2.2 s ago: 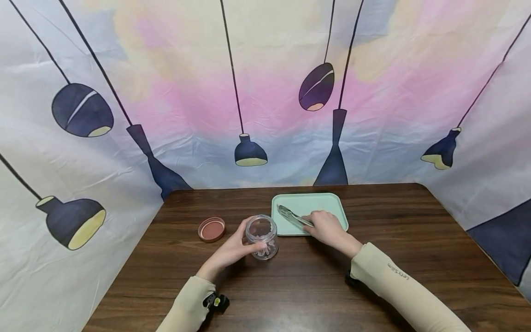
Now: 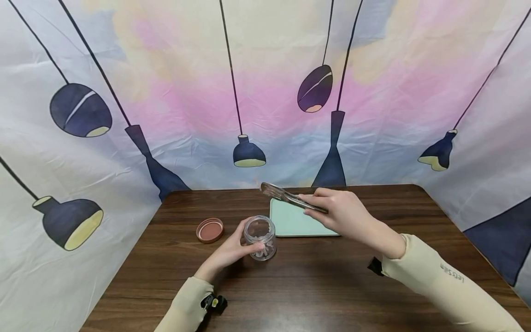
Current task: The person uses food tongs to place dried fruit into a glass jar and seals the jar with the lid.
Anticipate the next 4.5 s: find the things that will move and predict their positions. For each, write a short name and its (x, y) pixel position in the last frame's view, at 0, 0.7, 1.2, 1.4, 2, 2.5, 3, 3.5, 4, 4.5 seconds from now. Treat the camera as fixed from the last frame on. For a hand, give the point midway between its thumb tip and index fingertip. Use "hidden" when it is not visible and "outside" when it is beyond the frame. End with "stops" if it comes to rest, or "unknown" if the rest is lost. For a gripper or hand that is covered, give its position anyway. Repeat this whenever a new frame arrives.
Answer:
metal food tongs: (305, 204) (301, 223) (299, 227) (298, 227) (303, 218) (304, 213) (319, 202) (349, 191) (379, 190) (400, 200)
small strip of dried fruit: (261, 189) (253, 212) hidden hidden hidden hidden hidden hidden hidden hidden
right hand: (296, 207) (293, 226) (290, 230) (288, 230) (294, 222) (295, 217) (312, 204) (340, 191) (366, 187) (386, 195)

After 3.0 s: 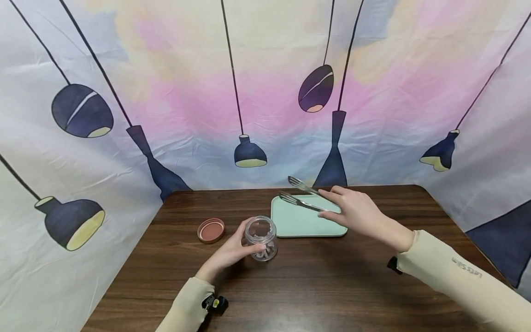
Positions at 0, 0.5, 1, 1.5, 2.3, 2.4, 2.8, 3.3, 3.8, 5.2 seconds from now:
metal food tongs: (320, 203) (350, 192) (381, 190) (401, 200) (391, 213) (391, 214) (387, 217) (386, 228) (379, 225) (377, 222)
right hand: (313, 204) (341, 191) (367, 187) (388, 195) (383, 209) (382, 210) (380, 214) (380, 225) (371, 225) (318, 208)

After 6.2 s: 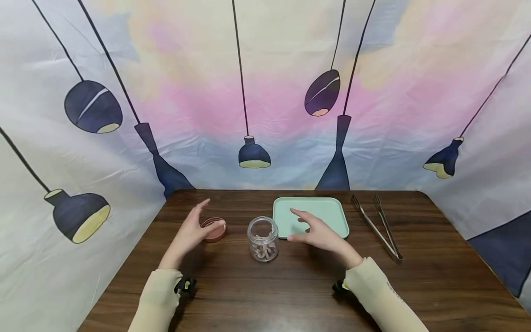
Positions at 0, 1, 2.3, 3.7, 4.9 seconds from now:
reddish-brown jar lid: (213, 229) (213, 229) (214, 228) (232, 227) (234, 225)
left hand: (208, 211) (200, 221) (205, 229) (224, 228) (224, 224)
right hand: (283, 222) (259, 230) stops

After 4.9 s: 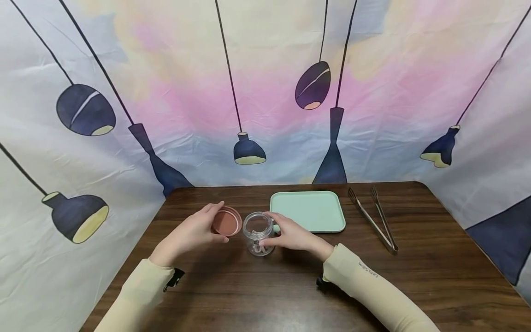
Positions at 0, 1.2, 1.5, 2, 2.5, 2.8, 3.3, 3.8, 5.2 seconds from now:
reddish-brown jar lid: (227, 221) (255, 218) stops
left hand: (218, 221) (254, 218) (260, 220) (263, 222) (262, 221) (258, 220) (244, 228) (243, 235) (249, 221)

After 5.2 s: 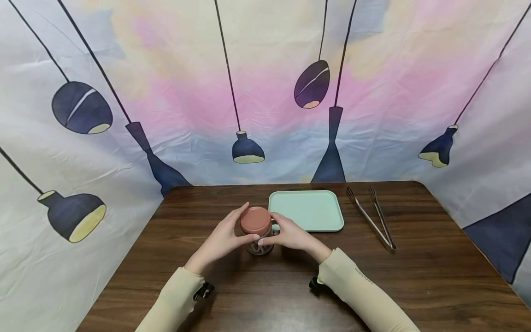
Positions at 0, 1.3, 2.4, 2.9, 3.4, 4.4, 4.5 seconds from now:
left hand: (247, 220) (237, 229) (246, 221) (239, 222) (246, 222) (238, 224) (240, 225)

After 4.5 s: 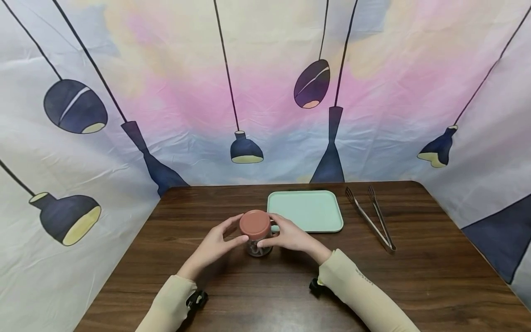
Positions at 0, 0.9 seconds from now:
left hand: (239, 226) (250, 226)

